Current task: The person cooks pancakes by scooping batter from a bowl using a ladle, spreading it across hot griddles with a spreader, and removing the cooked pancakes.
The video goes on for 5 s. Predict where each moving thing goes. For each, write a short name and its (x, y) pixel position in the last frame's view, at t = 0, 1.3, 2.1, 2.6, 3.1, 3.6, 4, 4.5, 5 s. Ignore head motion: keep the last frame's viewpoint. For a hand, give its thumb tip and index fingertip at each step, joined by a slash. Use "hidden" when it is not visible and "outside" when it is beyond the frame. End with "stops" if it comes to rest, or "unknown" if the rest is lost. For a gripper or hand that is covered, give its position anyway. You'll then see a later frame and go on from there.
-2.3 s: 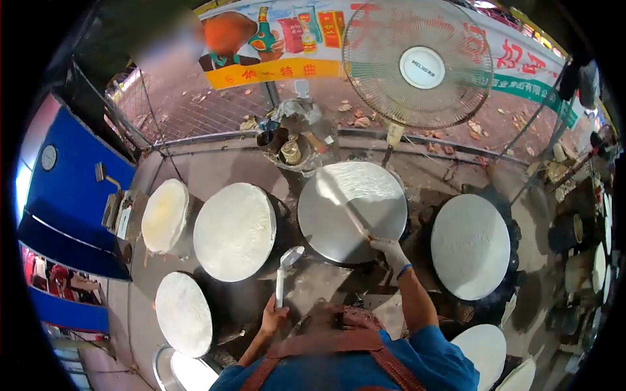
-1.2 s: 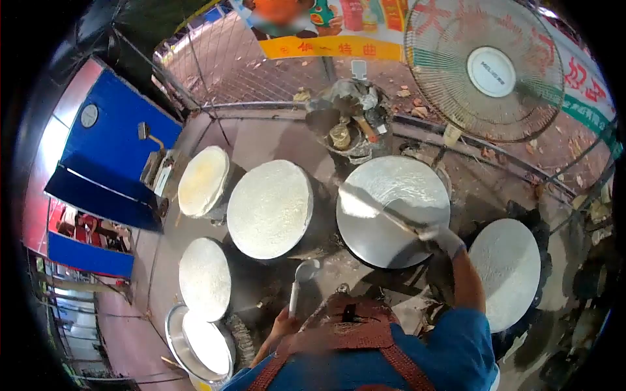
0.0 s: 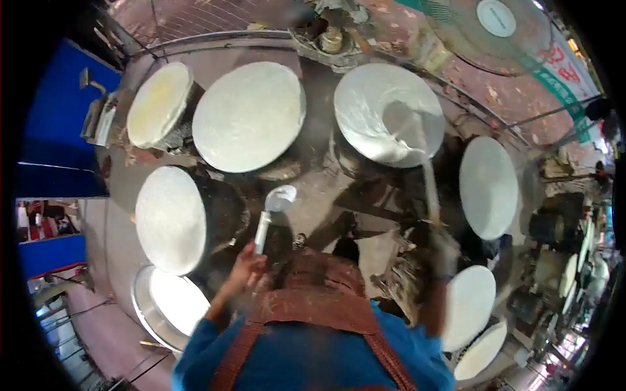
metal ladle with white handle: (265, 221) (296, 224) (276, 218) (290, 183) (363, 135) (332, 194) (293, 258) (240, 293) (252, 280)
long flat wooden spreader: (429, 184) (392, 169) (417, 160) (416, 132) (424, 166) (393, 158) (364, 166) (329, 189) (275, 192)
left hand: (261, 258)/(258, 244) (284, 262)/(290, 245) (272, 251)/(277, 237) (284, 207)/(282, 213) (367, 152)/(362, 151) (321, 204)/(333, 207) (290, 267)/(302, 268) (240, 303)/(247, 297) (254, 294)/(258, 287)
right hand: (437, 229)/(435, 225) (403, 201)/(407, 196) (414, 187)/(412, 183) (431, 177)/(433, 172) (421, 206)/(425, 203) (401, 235)/(414, 221) (394, 220)/(396, 214) (368, 234)/(376, 228) (335, 187)/(336, 176)

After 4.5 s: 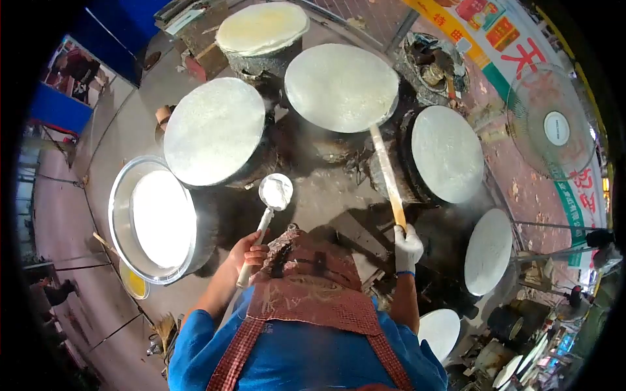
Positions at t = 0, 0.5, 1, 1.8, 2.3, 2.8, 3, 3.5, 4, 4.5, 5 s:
metal ladle with white handle: (265, 221) (287, 214) (312, 257) (294, 251) (243, 232) (233, 207) (227, 197) (222, 201) (152, 243) (162, 255) (43, 275)
long flat wooden spreader: (387, 176) (338, 156) (345, 153) (309, 4) outside outside outside (301, 1) (155, 159) (172, 232) (63, 201)
large thin round pancake: (341, 88) (341, 88) (341, 85) (337, 44) (353, 2) outside outside (259, 28) stops
left hand: (259, 231)/(271, 229) (279, 229)/(290, 223) (312, 275)/(321, 262) (297, 270)/(304, 257) (246, 252)/(252, 241) (238, 226)/(242, 211) (233, 216)/(237, 200) (227, 218)/(233, 201) (161, 254)/(161, 248) (162, 253)/(164, 259) (47, 282)/(49, 277)
right hand: (400, 227)/(406, 226) (388, 180)/(394, 171) (379, 116)/(378, 113) (372, 21)/(370, 15) outside outside outside (297, 20)/(313, 25) (180, 134)/(183, 126) (183, 226)/(190, 215) (94, 196)/(87, 185)

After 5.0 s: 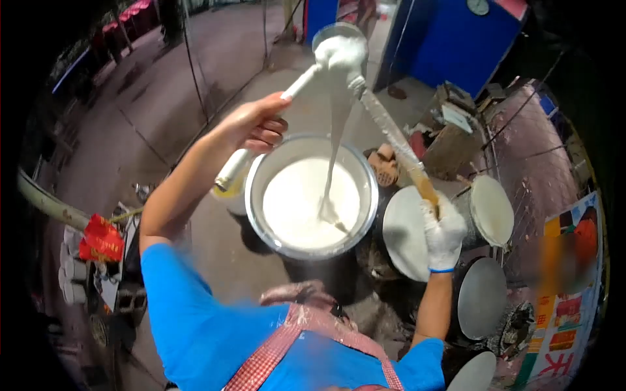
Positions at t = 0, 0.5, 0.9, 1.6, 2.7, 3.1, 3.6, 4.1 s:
metal ladle with white handle: (297, 86) (302, 163) (405, 260) (502, 297) (463, 267) (461, 269) (443, 281) (438, 292)
long flat wooden spreader: (391, 132) (354, 211) (401, 300) (498, 331) (497, 318) (500, 317) (494, 301) (510, 297)
left hand: (288, 98)/(294, 101) (296, 166)/(288, 168) (398, 258)/(402, 265) (496, 302)/(498, 295) (439, 274)/(454, 265) (441, 279)/(452, 267) (428, 301)/(432, 287) (427, 314)/(430, 300)
right hand: (427, 206)/(437, 196) (375, 260)/(379, 259) (396, 337)/(396, 336) (474, 357)/(481, 355) (482, 325)/(482, 323) (489, 329)/(487, 327) (488, 327)/(485, 327) (500, 322)/(498, 324)

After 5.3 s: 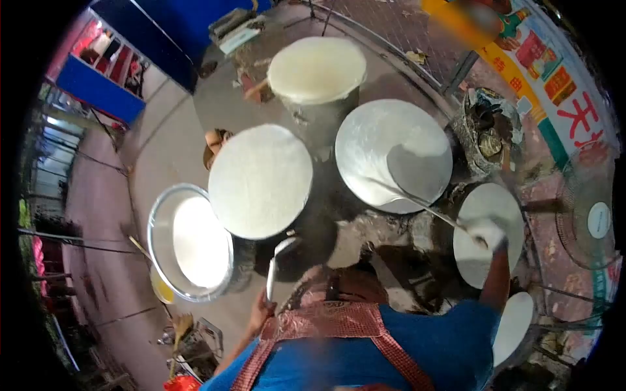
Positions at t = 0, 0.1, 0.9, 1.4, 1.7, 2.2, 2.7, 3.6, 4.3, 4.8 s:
metal ladle with white handle: (273, 266) (268, 267) (232, 274) (254, 270) (270, 270) (296, 263) (275, 255) (347, 174) (329, 230) (364, 343)
long flat wooden spreader: (421, 203) (435, 217) (379, 220) (421, 208) (422, 209) (448, 153) (424, 190) (437, 198) (392, 223) outside
left hand: (274, 304)/(267, 286) (263, 303)/(259, 284) (228, 310)/(232, 291) (248, 304)/(253, 287) (265, 298)/(268, 281) (292, 294)/(292, 274) (268, 278)/(268, 276) (356, 188)/(348, 191) (311, 243)/(326, 246) (357, 334)/(346, 340)
right hand: (463, 224)/(466, 227) (450, 255)/(452, 253) (372, 253)/(379, 250) (406, 240)/(411, 237) (417, 243)/(421, 237) (448, 191)/(450, 189) (417, 230)/(418, 225) (428, 239)/(434, 231) (393, 263)/(396, 272) outside

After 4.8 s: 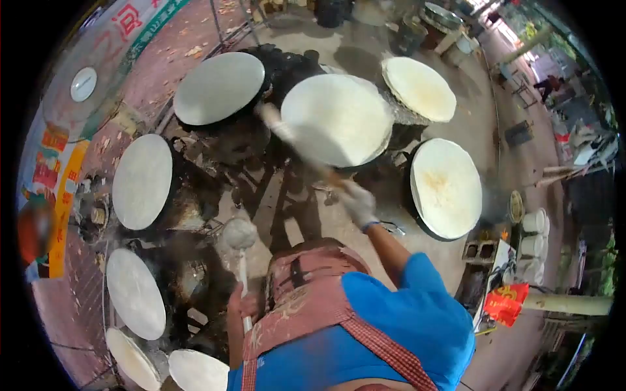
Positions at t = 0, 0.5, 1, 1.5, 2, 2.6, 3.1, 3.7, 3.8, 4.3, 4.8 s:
metal ladle with white handle: (244, 268) (264, 220) (244, 256) (251, 257) (266, 274) (297, 212) (295, 229) (313, 386) outside (334, 389) outside
long flat wooden spreader: (303, 149) (361, 204) (306, 181) (327, 184) (292, 100) (482, 77) (456, 84) (235, 348) (274, 383) (315, 379) outside
large thin round pancake: (336, 119) (336, 119) (336, 118) (336, 119) (327, 101) (416, 69) (408, 85) stops
left hand: (237, 282)/(241, 294) (255, 236)/(267, 230) (235, 269)/(234, 289) (244, 277)/(253, 273) (270, 298)/(276, 283) (292, 232)/(303, 219) (298, 251)/(310, 243) (335, 381)/(320, 378) (338, 385)/(327, 385) (331, 390)/(335, 389) outside
right hand: (338, 193)/(341, 185) (390, 247)/(396, 237) (359, 163)/(353, 153) (369, 156)/(359, 145) (363, 91)/(360, 85) (457, 84)/(452, 90) (447, 97)/(452, 104) (247, 318)/(239, 312) (266, 364)/(258, 358) (313, 367)/(305, 360) outside

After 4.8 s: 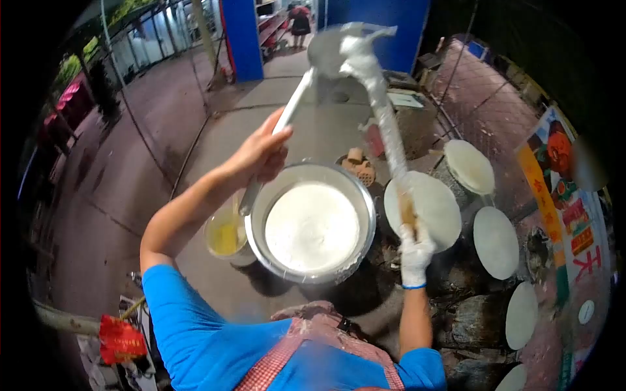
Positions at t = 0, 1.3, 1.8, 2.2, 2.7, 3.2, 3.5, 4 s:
metal ladle with white handle: (295, 101) outside outside outside outside outside (457, 379) (457, 376)
long flat wooden spreader: (389, 137) outside outside outside outside outside outside outside
left hand: (293, 134)/(295, 119) outside outside outside outside (455, 390)/(463, 388) (446, 377)/(455, 374) (444, 377)/(452, 372)
right hand: (402, 227)/(407, 220) outside outside outside outside outside outside outside

